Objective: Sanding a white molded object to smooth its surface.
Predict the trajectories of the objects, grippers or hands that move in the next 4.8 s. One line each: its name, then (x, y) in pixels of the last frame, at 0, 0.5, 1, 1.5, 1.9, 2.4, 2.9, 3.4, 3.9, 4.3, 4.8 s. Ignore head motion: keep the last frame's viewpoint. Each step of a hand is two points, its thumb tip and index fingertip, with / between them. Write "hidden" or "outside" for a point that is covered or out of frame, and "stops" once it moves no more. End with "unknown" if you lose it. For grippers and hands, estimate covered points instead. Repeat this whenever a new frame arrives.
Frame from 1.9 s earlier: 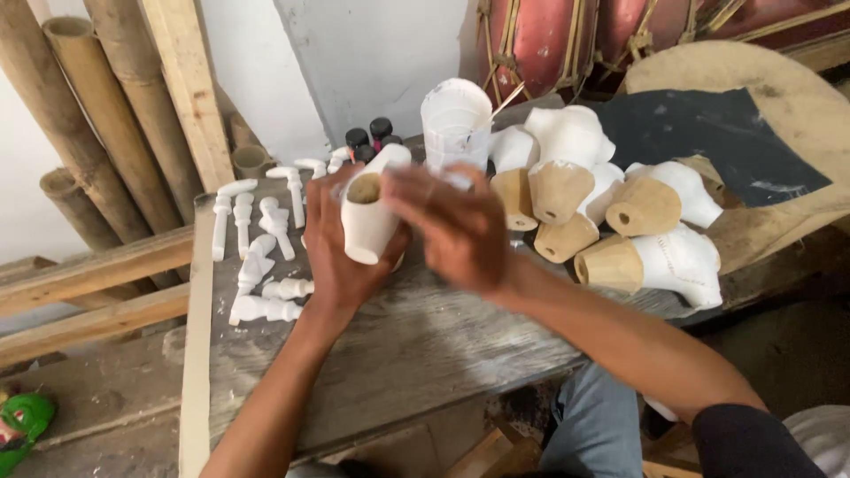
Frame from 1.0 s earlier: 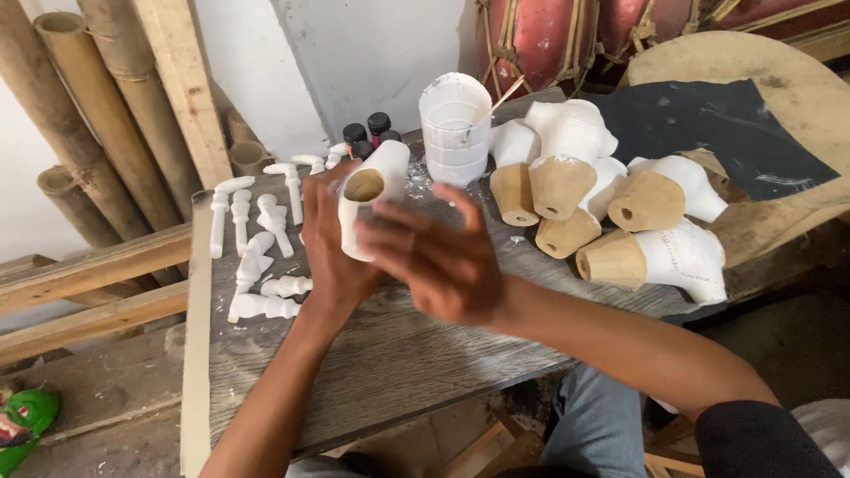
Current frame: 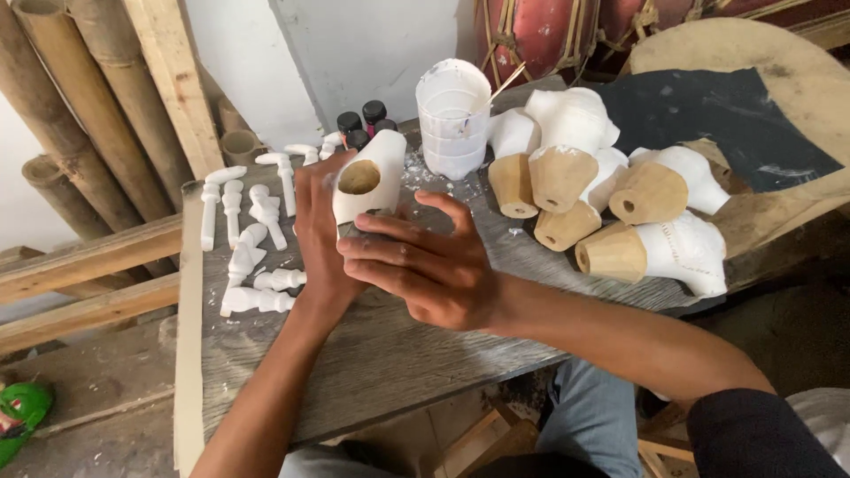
white-painted wooden puppet torso: (368, 189) (372, 190) (368, 200) (361, 199) (363, 200) (394, 187) (394, 191) (378, 188) (375, 187) (360, 194) (348, 182)
small gray piece of sandpaper: (361, 224) (363, 228) (376, 217) (389, 207) (399, 200) (398, 194) (397, 188) (395, 181) (397, 171) (431, 150) (386, 165)
left hand: (372, 192)/(343, 158) (386, 197)/(347, 169) (401, 210)/(356, 172) (396, 210)/(357, 175) (400, 207)/(359, 173) (411, 235)/(370, 159) (427, 234)/(367, 166) (416, 220)/(348, 154) (423, 225)/(355, 159) (428, 224)/(379, 171) (426, 193)/(368, 191)
right hand: (384, 267)/(343, 274) (382, 276)/(354, 275) (404, 218)/(372, 212) (400, 217)/(369, 221) (398, 231)/(371, 234) (428, 159)/(396, 147) (450, 150)/(415, 145) (427, 182)/(392, 184) (426, 188)/(390, 190) (442, 174)/(403, 171) (407, 207)/(367, 197)

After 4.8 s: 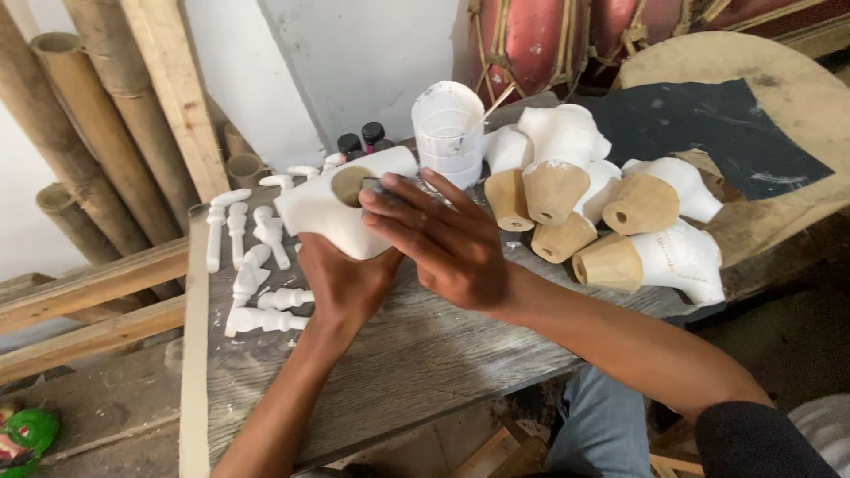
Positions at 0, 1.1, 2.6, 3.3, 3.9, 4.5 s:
white-painted wooden puppet torso: (345, 204) (362, 219) (343, 206) stops
small gray piece of sandpaper: (380, 189) (401, 171) (390, 169) (368, 223) (374, 195) (368, 215)
left hand: (420, 214)/(365, 213) (402, 229)/(333, 199) (405, 235)/(330, 205) (430, 216)/(352, 196) (426, 231)/(355, 202) (415, 224)/(355, 206)
right hand: (401, 228)/(362, 219) (431, 206)/(385, 194) (411, 203)/(373, 190) (393, 265)/(358, 258) (393, 236)/(362, 224) (383, 247)/(353, 245)

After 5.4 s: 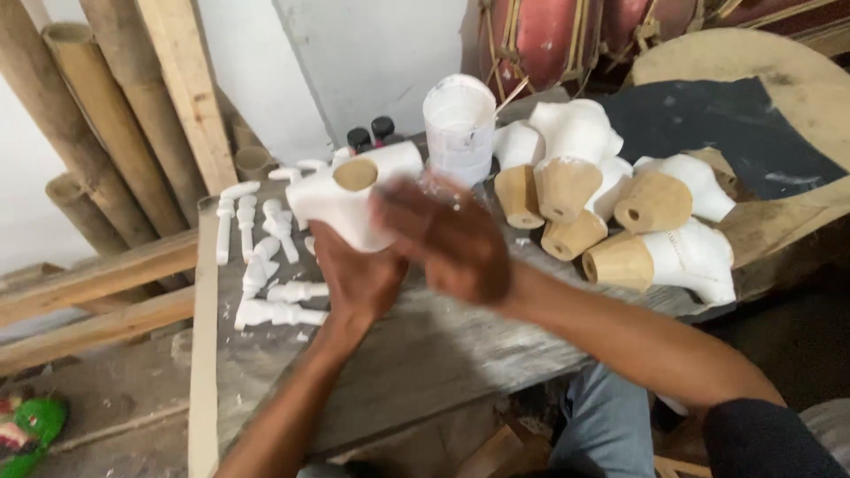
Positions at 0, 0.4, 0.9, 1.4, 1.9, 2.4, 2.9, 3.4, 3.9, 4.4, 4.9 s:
small gray piece of sandpaper: (386, 194) (406, 161) (393, 176) (384, 182) (372, 226) (366, 230) (376, 199) (381, 193) (379, 200) (370, 213) (378, 218)
left hand: (427, 217)/(354, 194) (436, 215)/(360, 180) (399, 223)/(353, 199) (417, 210)/(371, 192) (406, 217)/(362, 196) (396, 229)/(357, 214) (410, 234)/(358, 227) (420, 224)/(359, 213) (392, 213)/(349, 200) (397, 220)/(347, 190) (417, 215)/(371, 173)
right hand: (406, 235)/(374, 229) (420, 193)/(395, 177) (408, 205)/(379, 192) (397, 224)/(367, 214) (396, 273)/(361, 263) (387, 276)/(355, 269) (398, 235)/(368, 229) (400, 230)/(373, 221) (396, 242)/(367, 243) (384, 251)/(361, 258) (384, 262)/(359, 256)

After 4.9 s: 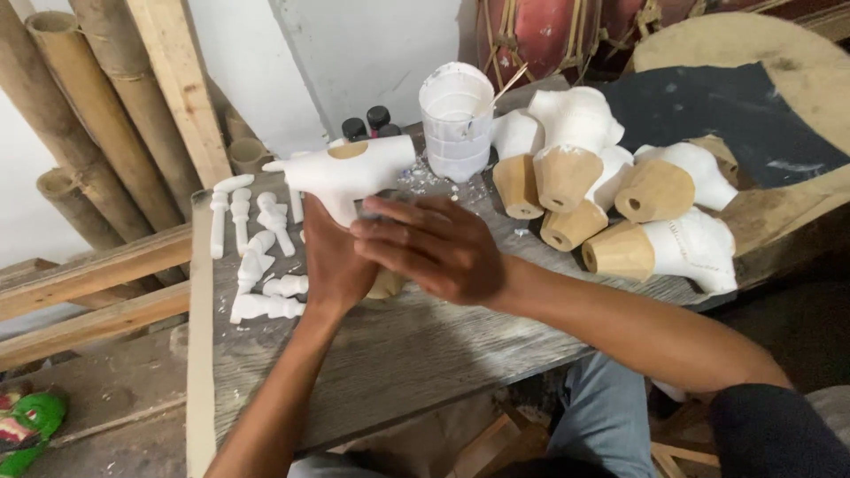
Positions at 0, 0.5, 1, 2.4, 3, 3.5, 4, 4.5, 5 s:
small gray piece of sandpaper: (373, 208) (375, 211) (371, 202) (366, 215) (377, 198) stops
left hand: (413, 204)/(365, 162) (411, 218)/(372, 161) (414, 206)/(361, 159) (379, 230)/(341, 190) (402, 217)/(354, 200) (410, 212)/(357, 204) (410, 222)/(360, 203) (402, 222)/(361, 196) (403, 207)/(347, 197)
right hand: (381, 253)/(354, 247) (394, 224)/(359, 215) (412, 201)/(366, 202) (383, 234)/(360, 235) (390, 239)/(361, 232) (401, 228)/(371, 218) (401, 228)/(365, 219) (401, 214)/(370, 213) (404, 221)/(366, 214)

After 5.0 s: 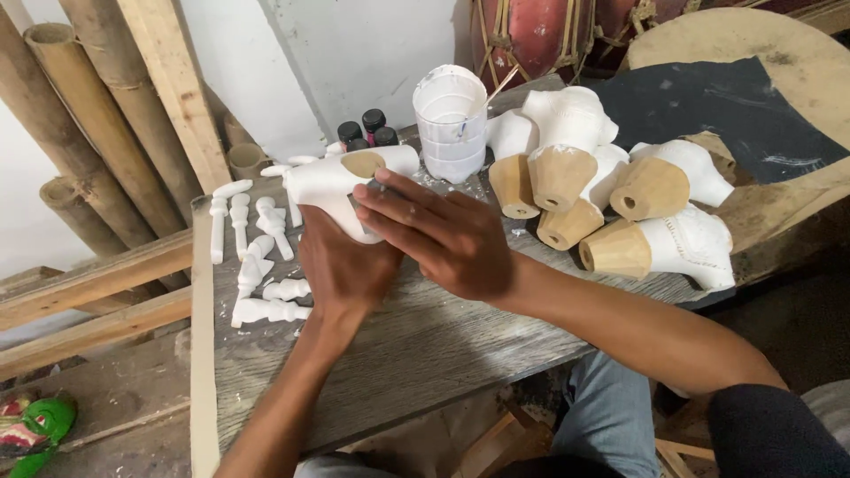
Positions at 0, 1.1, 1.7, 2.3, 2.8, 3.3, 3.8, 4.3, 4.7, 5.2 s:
white-painted wooden puppet torso: (343, 189) (351, 194) (357, 204) (347, 194) (348, 194) (346, 196) (350, 194) (349, 188) (346, 187) (371, 207)
small gray piece of sandpaper: (368, 199) (375, 183) (372, 187) (373, 191) (375, 187) (374, 190) (376, 179) (370, 174) (369, 190) (405, 164)
left hand: (395, 210)/(340, 201) (411, 218)/(362, 199) (418, 225)/(367, 204) (386, 230)/(358, 201) (413, 221)/(355, 204) (406, 232)/(362, 212) (408, 222)/(353, 206) (399, 230)/(358, 195) (392, 220)/(357, 191) (452, 230)/(363, 187)
right hand: (394, 224)/(356, 218) (396, 216)/(365, 211) (394, 215)/(360, 205) (392, 226)/(362, 217) (393, 227)/(359, 215) (393, 230)/(359, 219) (388, 218)/(358, 209) (391, 209)/(353, 203) (401, 215)/(361, 213) (440, 160)/(391, 157)

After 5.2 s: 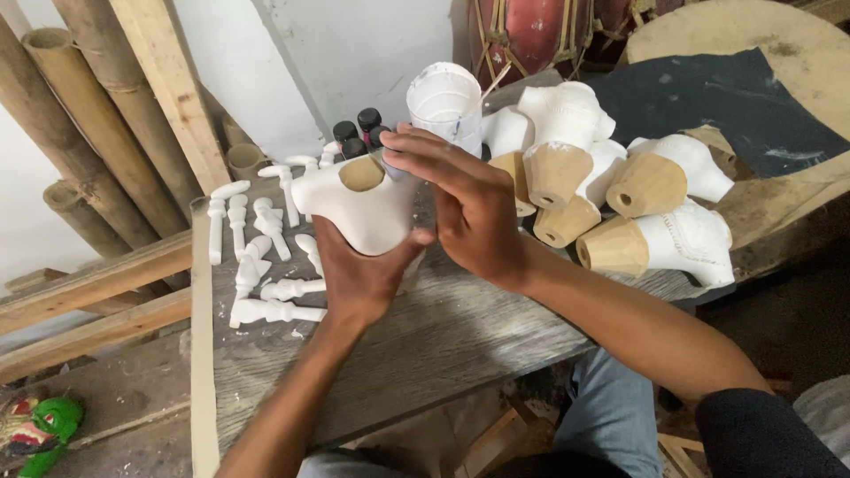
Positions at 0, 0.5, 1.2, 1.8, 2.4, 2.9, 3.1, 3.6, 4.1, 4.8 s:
white-painted wooden puppet torso: (364, 207) (384, 225) (349, 209) (337, 210) (347, 220) (354, 213) (352, 210) (357, 214) (353, 217) (347, 215)
small gray piece of sandpaper: (394, 165) (391, 164) (369, 175) (359, 196) (372, 181) (386, 179) (387, 179) (389, 209) (372, 199) (365, 225)
left hand: (445, 230)/(356, 187) (343, 175)/(381, 178) (302, 176)/(331, 162) (281, 191)/(345, 171) (311, 179)/(361, 169) (358, 180)/(343, 175) (332, 181)/(335, 175) (330, 172)/(346, 170) (316, 187)/(347, 177) (309, 206)/(337, 235)
right hand: (430, 160)/(380, 157) (423, 160)/(376, 158) (392, 196)/(355, 192) (373, 239)/(343, 229) (391, 196)/(357, 207) (381, 189)/(365, 183) (382, 196)/(396, 129) (376, 217)/(402, 197) (358, 207)/(372, 180) (354, 228)/(370, 214)

